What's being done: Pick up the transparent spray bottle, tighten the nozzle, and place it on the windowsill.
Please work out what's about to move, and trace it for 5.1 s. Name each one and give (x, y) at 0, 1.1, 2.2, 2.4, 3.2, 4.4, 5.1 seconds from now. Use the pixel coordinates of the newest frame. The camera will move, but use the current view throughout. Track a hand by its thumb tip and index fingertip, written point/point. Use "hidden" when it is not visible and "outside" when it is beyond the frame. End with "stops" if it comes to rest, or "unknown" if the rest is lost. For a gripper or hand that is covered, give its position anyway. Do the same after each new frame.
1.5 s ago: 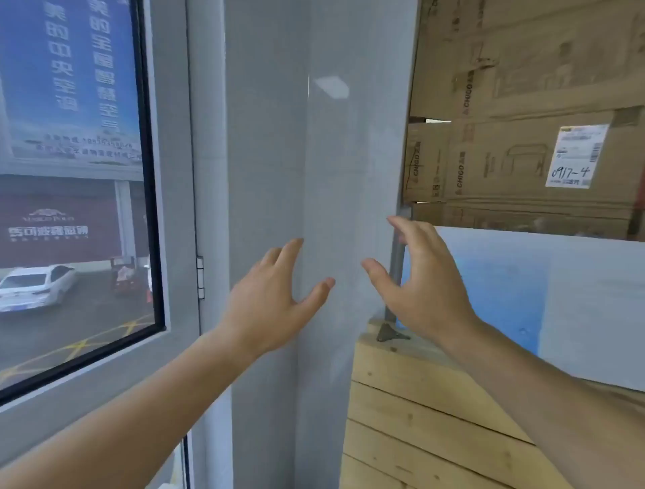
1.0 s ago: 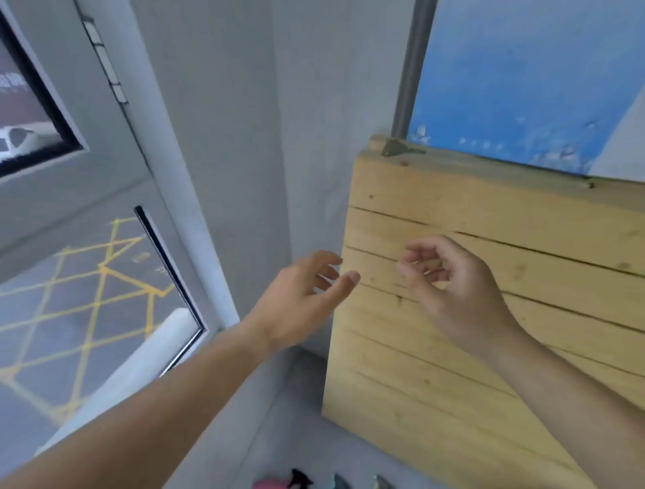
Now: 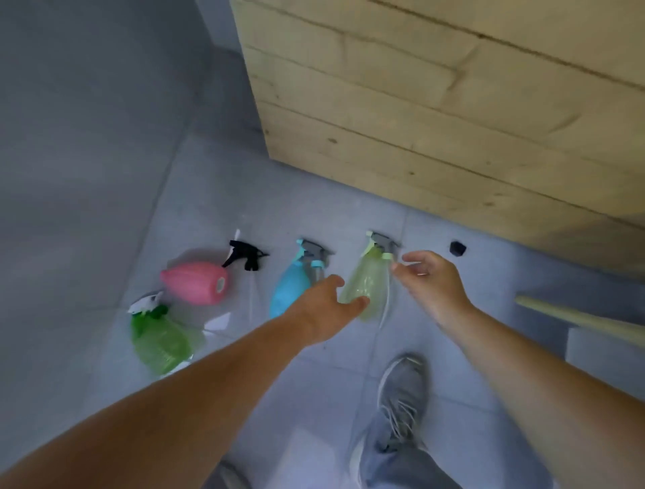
transparent yellow-green bottle: (367, 285) (354, 307) outside outside outside outside outside
light green and grey spray nozzle: (383, 243) (370, 220) hidden hidden hidden hidden hidden
left hand: (369, 295)/(345, 280) (370, 300)/(352, 286) outside/(131, 453) outside/(154, 450) outside/(174, 482) outside/(143, 475) outside
right hand: (391, 263)/(399, 262) (368, 222)/(378, 211) unknown

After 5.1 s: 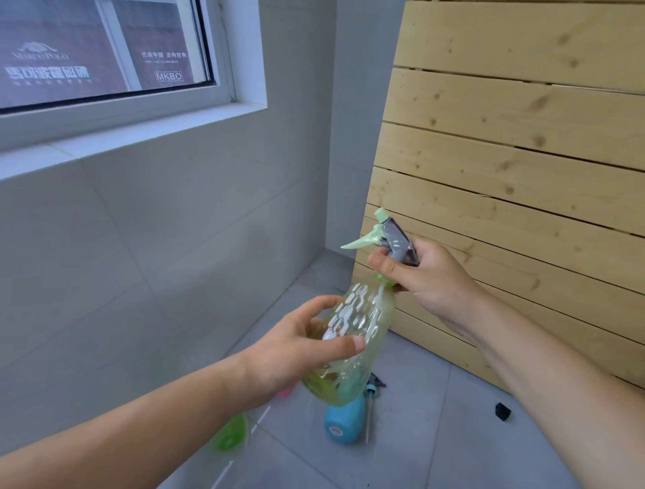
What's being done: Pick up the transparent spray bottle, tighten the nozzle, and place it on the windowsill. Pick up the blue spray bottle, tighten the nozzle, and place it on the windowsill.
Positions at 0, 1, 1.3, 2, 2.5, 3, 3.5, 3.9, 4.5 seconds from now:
transparent yellow-green bottle: (353, 341) (353, 321) (345, 314) (282, 196) (212, 71) (207, 69) stops
light green and grey spray nozzle: (392, 237) (379, 209) (374, 207) (260, 71) outside outside outside outside outside
left hand: (364, 347)/(357, 309) (362, 308)/(363, 319) (358, 301)/(351, 308) (268, 209)/(279, 196) (211, 66)/(200, 66) (203, 73)/(190, 68) (204, 76)/(194, 70) (200, 75)/(176, 65) (287, 185)/(277, 187)
right hand: (369, 258)/(371, 252) (379, 241)/(362, 238) (371, 239)/(359, 238) (286, 196)/(286, 162) (216, 60)/(231, 47) (211, 63)/(222, 47) (213, 72)/(224, 57) (217, 72)/(235, 56) (317, 205)/(322, 199)

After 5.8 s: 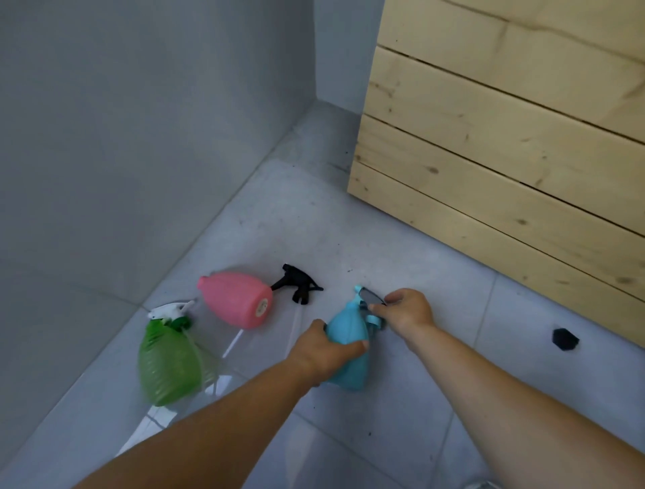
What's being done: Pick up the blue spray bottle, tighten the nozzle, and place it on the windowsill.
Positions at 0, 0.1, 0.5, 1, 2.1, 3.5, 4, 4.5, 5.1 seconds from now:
blue and grey spray nozzle: (370, 299) (368, 300) (382, 278) hidden hidden hidden hidden hidden hidden
left hand: (363, 339)/(333, 330) (364, 340)/(333, 329) (374, 336)/(335, 312) (300, 385)/(244, 234) unknown
right hand: (367, 307)/(380, 305) (365, 310)/(376, 314) (382, 281)/(384, 278) unknown

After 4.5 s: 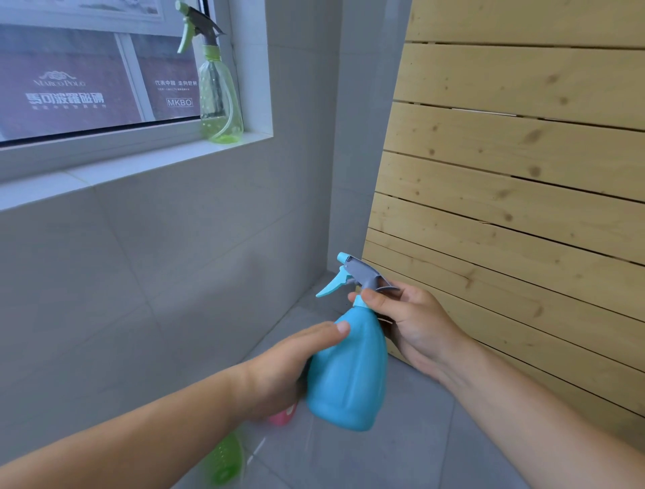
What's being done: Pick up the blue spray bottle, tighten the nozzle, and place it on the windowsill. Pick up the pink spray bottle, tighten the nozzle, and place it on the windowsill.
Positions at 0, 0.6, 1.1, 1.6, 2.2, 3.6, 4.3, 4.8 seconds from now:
blue bottle: (349, 367) (342, 360) (349, 357) (343, 351) (227, 212) (164, 115) stops
blue and grey spray nozzle: (358, 272) (359, 267) (362, 259) (354, 253) (193, 104) (130, 31) stops
left hand: (355, 333)/(362, 343) (360, 339)/(351, 330) (351, 330)/(360, 335) (348, 326)/(351, 325) (215, 194)/(218, 186) (156, 109)/(139, 102) (253, 268)/(242, 267) (288, 368)/(257, 388)
right hand: (361, 293)/(356, 285) (361, 295)/(356, 281) (367, 284)/(361, 275) (360, 278)/(357, 272) (246, 208)/(248, 174) (169, 107)/(183, 80) (290, 276)/(290, 279) (319, 379)/(323, 382)

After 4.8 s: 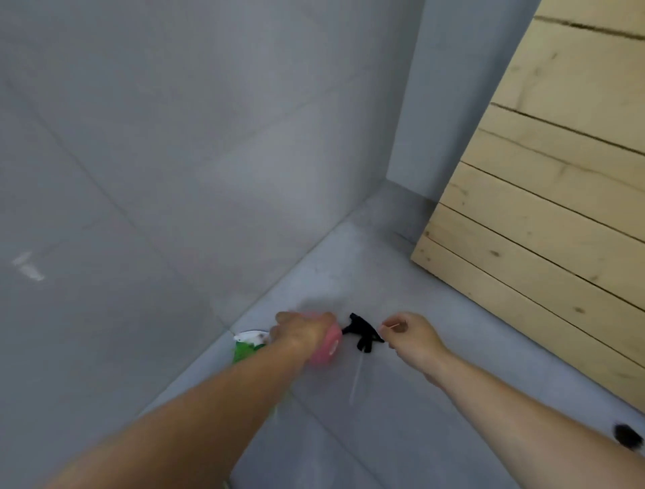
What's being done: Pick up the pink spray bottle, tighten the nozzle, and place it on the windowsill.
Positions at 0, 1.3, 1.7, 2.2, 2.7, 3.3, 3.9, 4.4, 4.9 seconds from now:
pink bottle: (324, 343) (345, 291) (429, 260) (519, 475) outside hidden hidden hidden hidden
black spray nozzle: (363, 332) (406, 289) (578, 189) outside outside (626, 144) (601, 154) (568, 158) (554, 162)
left hand: (336, 310)/(294, 324) (366, 296)/(335, 291) (439, 322)/(364, 223) (437, 487)/(420, 307) outside/(433, 318) outside/(486, 332) outside/(514, 347) outside/(515, 350) outside/(505, 337)
right hand: (376, 328)/(380, 330) (403, 299)/(408, 300) (602, 208)/(595, 217) unknown

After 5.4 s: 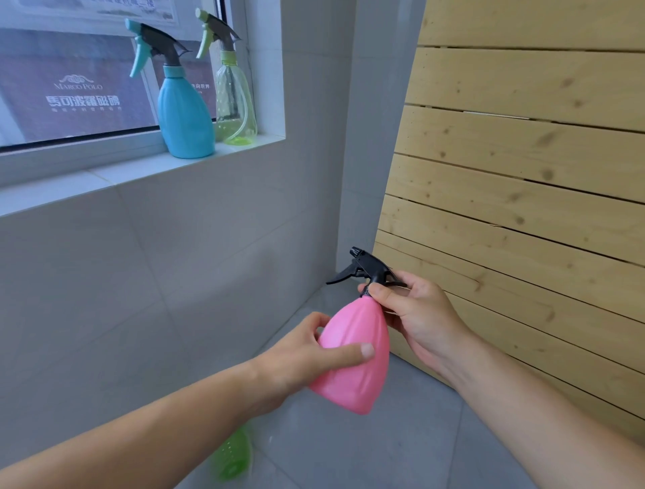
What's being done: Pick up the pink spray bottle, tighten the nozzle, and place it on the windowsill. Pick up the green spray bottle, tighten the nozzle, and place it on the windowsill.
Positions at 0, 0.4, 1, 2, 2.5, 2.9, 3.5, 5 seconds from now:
pink bottle: (352, 354) (349, 353) (351, 364) (344, 367) (331, 334) (261, 258) (97, 126) (93, 122)
black spray nozzle: (368, 266) (367, 263) (361, 264) (358, 265) (327, 238) (214, 157) (47, 13) (42, 29)
left hand: (369, 350)/(350, 331) (362, 338)/(348, 328) (362, 344)/(362, 336) (362, 345)/(356, 329) (342, 310)/(339, 299) (256, 235)/(266, 220) (101, 108)/(93, 91) (158, 221)/(154, 235)
right hand: (369, 285)/(366, 278) (369, 286)/(366, 279) (367, 285)/(362, 278) (363, 287)/(357, 282) (362, 274)/(351, 271) (276, 237)/(266, 213) (99, 105)/(112, 83) (210, 222)/(217, 215)

